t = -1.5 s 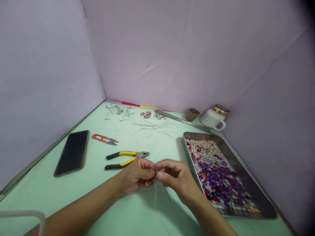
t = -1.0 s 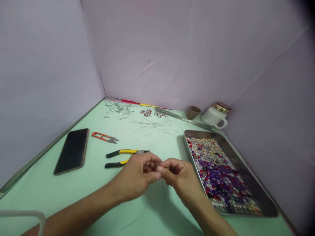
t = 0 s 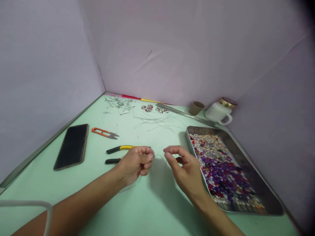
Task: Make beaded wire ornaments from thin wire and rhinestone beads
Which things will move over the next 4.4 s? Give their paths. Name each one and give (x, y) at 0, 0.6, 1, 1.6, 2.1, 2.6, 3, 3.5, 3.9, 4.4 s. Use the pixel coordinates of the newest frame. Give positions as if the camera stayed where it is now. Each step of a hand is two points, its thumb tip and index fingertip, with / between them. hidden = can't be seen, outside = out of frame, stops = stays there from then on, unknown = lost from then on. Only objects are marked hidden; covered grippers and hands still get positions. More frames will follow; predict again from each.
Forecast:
thin silver wire strands: (157, 156) (155, 159) (159, 160) (155, 162) (154, 161) (154, 161) (154, 161) (155, 162) (153, 161) (152, 163)
left hand: (156, 156)/(153, 156) (154, 156)/(151, 157) (155, 159)/(154, 161) (156, 160)/(154, 160) (155, 161)/(153, 162) (154, 160)/(152, 163) (154, 159)/(152, 162) (155, 156)/(153, 159) (152, 157)/(150, 160) (152, 156)/(150, 160)
right hand: (167, 154)/(165, 155) (160, 165)/(160, 169) (167, 163)/(165, 165) (157, 165)/(155, 166) (157, 165)/(155, 166) (158, 165)/(157, 165) (157, 167)/(156, 167) (157, 166)/(156, 168) (157, 167)/(156, 173) (157, 169)/(155, 172)

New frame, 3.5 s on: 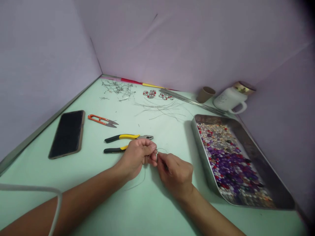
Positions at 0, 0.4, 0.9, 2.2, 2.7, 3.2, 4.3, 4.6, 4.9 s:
thin silver wire strands: (157, 152) (155, 152) (154, 154) (156, 158) (155, 156) (156, 159) (157, 157) (158, 159) (159, 159)
left hand: (157, 146)/(155, 150) (154, 147)/(152, 150) (155, 147)/(152, 151) (159, 152)/(156, 156) (157, 150)/(155, 155) (158, 153)/(156, 157) (158, 155)/(158, 157) (160, 157)/(157, 157) (160, 161)/(157, 159)
right hand: (160, 156)/(159, 159) (160, 158)/(158, 163) (160, 160)/(157, 163) (161, 161)/(157, 160) (164, 158)/(158, 152) (160, 164)/(156, 161) (159, 158)/(158, 159) (160, 157)/(159, 158) (161, 156)/(159, 157)

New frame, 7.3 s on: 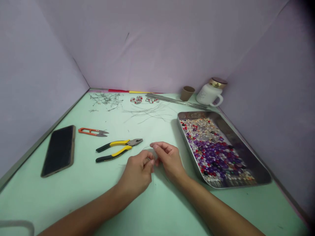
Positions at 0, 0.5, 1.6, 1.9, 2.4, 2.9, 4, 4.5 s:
thin silver wire strands: (154, 156) (153, 151) (153, 149) (152, 147) (153, 148) stops
left hand: (152, 161)/(153, 165) (152, 156)/(152, 160) (152, 153)/(150, 160) (153, 151)/(151, 156) (151, 151)/(152, 156) (150, 150)/(153, 156) (152, 155)/(152, 160) (151, 157)/(150, 163)
right hand: (153, 145)/(151, 146) (154, 144)/(150, 144) (154, 145)/(150, 143) (156, 141)/(152, 140) (155, 141)/(151, 140) (156, 142)/(151, 140) (158, 141)/(154, 139) (156, 141)/(154, 144)

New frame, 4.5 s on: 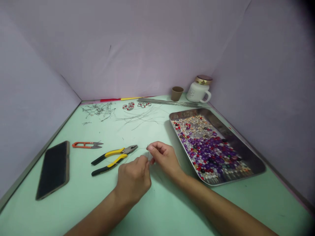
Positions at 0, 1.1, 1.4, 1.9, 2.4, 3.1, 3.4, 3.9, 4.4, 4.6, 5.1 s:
thin silver wire strands: (149, 155) (138, 163) (139, 162) (138, 165) (144, 168) (140, 160) stops
left hand: (146, 163)/(146, 169) (133, 160)/(137, 165) (136, 161)/(140, 164) (134, 164)/(138, 167) (132, 169)/(137, 168) (138, 157)/(139, 161) (141, 159)/(141, 159) (141, 158)/(141, 161) (140, 157)/(140, 160) (142, 155)/(140, 160) (141, 159)/(141, 161)
right hand: (149, 146)/(147, 149) (139, 163)/(141, 166) (140, 163)/(142, 166) (138, 166)/(142, 169) (135, 166)/(142, 170) (141, 160)/(143, 164) stops

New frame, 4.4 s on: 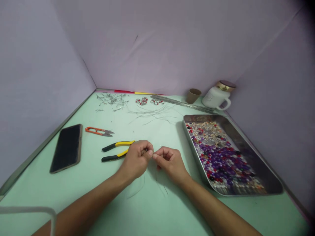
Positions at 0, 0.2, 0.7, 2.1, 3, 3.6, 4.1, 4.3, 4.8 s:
left hand: (152, 152)/(152, 155) (155, 151)/(152, 154) (153, 154)/(153, 156) (151, 153)/(151, 157) (152, 153)/(154, 157) (153, 152)/(152, 155) (148, 154)/(148, 157) (149, 156)/(150, 159) (151, 160)/(151, 162)
right hand: (153, 155)/(155, 159) (153, 156)/(155, 160) (153, 155)/(156, 158) (155, 154)/(155, 157) (158, 154)/(156, 156) (157, 152)/(156, 154) (163, 151)/(159, 147) (152, 164)/(152, 170) (184, 152)/(180, 154)

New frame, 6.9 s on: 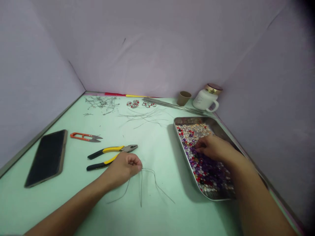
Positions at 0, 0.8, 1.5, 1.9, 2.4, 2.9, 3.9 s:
thin silver wire strands: (143, 170) (125, 147) stops
left hand: (142, 167)/(140, 171) (120, 143)/(119, 145) (119, 145)/(118, 148) (118, 144)/(118, 148) (117, 144)/(118, 147) (118, 144)/(118, 147) (119, 146)/(120, 149)
right hand: (201, 149)/(198, 150) (140, 166)/(139, 160) (140, 165)/(138, 162) (141, 165)/(139, 161) (141, 163)/(139, 160) stops

